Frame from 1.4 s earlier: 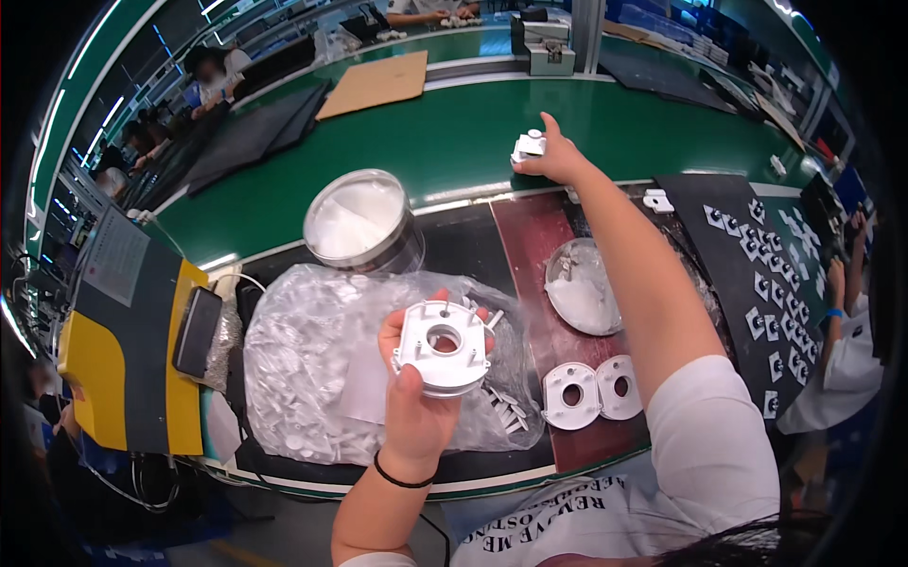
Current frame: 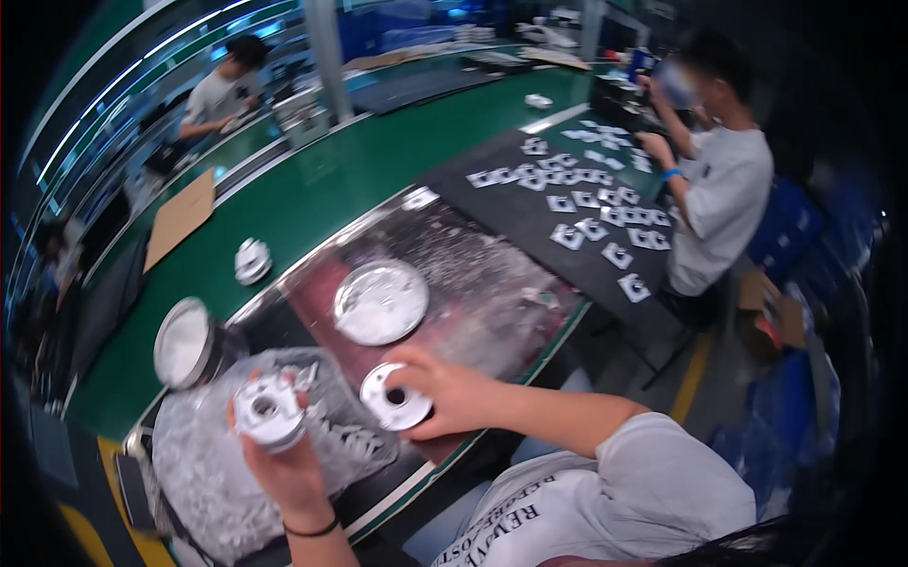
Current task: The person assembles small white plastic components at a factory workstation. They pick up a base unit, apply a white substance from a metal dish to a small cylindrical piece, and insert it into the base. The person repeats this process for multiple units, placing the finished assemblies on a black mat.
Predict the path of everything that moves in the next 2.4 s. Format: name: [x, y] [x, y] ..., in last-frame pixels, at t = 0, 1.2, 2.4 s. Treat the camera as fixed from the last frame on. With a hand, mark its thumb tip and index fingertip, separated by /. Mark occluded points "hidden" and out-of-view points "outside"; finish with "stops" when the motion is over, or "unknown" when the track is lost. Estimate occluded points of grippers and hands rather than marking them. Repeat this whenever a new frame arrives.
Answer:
white plastic base assembly: [268, 410] [404, 438] [408, 450]
pair of round white plastic bases: [394, 397] [670, 236] [649, 169]
left hand: [236, 435]/[237, 384] [421, 472]/[367, 407] [441, 456]/[355, 445]
right hand: [407, 435]/[390, 387] [663, 255]/[671, 222] [648, 173]/[665, 148]

